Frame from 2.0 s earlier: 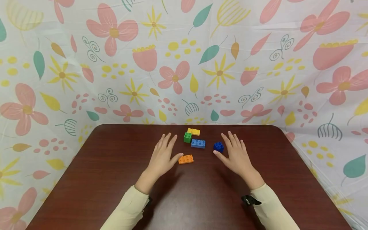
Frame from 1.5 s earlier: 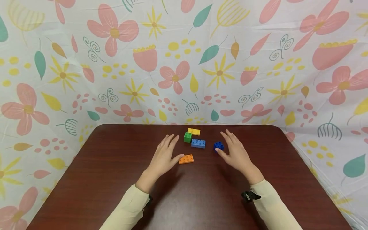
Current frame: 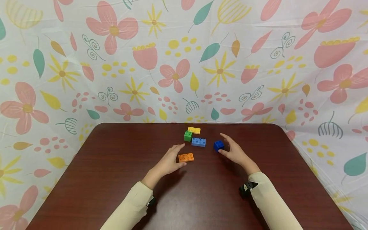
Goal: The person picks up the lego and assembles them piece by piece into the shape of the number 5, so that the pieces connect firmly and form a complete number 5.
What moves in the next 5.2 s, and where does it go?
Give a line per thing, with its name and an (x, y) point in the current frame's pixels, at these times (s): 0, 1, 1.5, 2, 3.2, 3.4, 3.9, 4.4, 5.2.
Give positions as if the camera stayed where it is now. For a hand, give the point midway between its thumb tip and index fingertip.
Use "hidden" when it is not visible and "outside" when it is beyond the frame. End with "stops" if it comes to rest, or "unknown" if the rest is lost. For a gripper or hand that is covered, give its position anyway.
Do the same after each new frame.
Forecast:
dark blue square lego brick: (219, 146) (219, 146) (219, 145) (219, 145) (207, 148) (205, 149) (200, 153) (195, 156) (193, 157)
left hand: (192, 154) (190, 156) (190, 157) (190, 159) (192, 163) stops
right hand: (226, 142) (224, 143) (225, 143) (225, 144) (213, 146) (212, 146) (206, 150) (201, 155) (199, 157)

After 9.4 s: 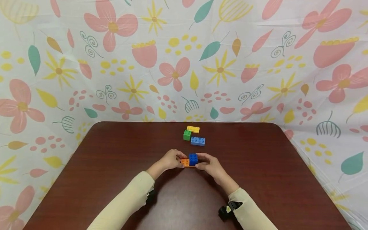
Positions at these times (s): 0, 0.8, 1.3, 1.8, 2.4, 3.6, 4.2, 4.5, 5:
light blue long lego brick: (198, 141) (198, 141) (198, 141) (198, 141) (199, 142) (197, 144) (194, 145) (192, 145) (191, 146)
left hand: (191, 163) (192, 149) (196, 142) (200, 140) (202, 140) (201, 146) (199, 145) (198, 145) (196, 146)

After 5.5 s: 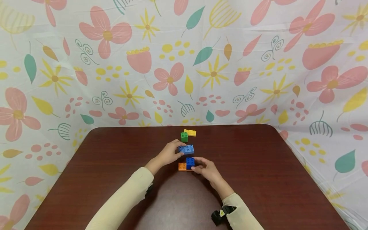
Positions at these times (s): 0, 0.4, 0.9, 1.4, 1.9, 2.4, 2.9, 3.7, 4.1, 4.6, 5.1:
light blue long lego brick: (186, 150) (185, 152) (185, 154) (185, 156) (186, 158) (186, 159) (187, 160) stops
left hand: (191, 150) (190, 152) (191, 154) (191, 157) (191, 160) stops

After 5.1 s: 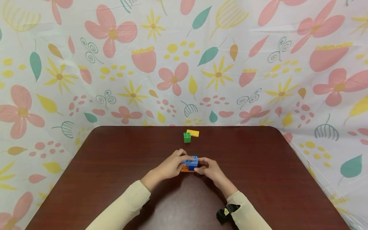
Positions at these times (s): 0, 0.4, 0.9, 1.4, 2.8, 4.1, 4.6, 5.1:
left hand: (195, 163) (195, 163) (199, 160) (193, 143) (193, 134) (191, 135) (191, 136) (191, 139)

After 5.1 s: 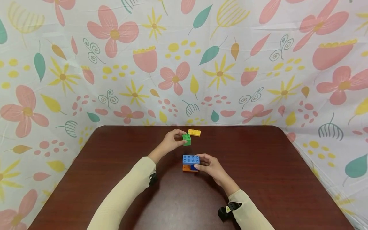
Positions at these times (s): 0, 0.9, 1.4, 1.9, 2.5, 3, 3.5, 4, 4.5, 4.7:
green square lego brick: (187, 139) (185, 145) (185, 149) (184, 153) (185, 155) stops
left hand: (193, 138) (191, 144) (192, 148) (190, 151) (192, 153) stops

